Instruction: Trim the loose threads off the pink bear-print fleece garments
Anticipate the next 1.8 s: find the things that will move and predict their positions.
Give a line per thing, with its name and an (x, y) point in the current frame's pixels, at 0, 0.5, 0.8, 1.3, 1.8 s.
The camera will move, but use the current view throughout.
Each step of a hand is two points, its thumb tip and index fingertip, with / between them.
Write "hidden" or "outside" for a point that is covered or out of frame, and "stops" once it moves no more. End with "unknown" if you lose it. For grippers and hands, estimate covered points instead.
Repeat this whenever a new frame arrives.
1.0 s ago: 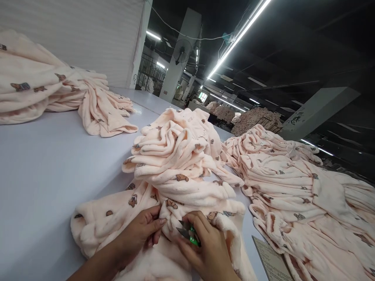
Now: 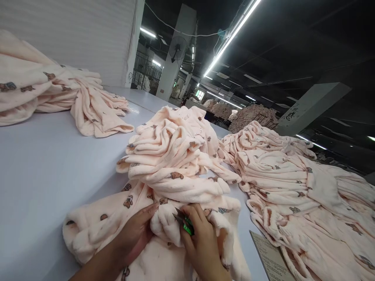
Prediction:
green thread snips: (185, 223) (201, 239) (209, 222) (209, 264) (229, 227)
pink bear-print fleece garment: (167, 233) (169, 234) (178, 233) (173, 231) (174, 230)
left hand: (160, 204)/(171, 207) (163, 202)/(170, 211) (175, 226)/(181, 212) (174, 201)/(171, 205) (170, 198)/(165, 195)
right hand: (187, 228)/(180, 216) (201, 245)/(196, 247) (202, 226)/(205, 231) (192, 240)/(183, 222) (218, 233)/(222, 242)

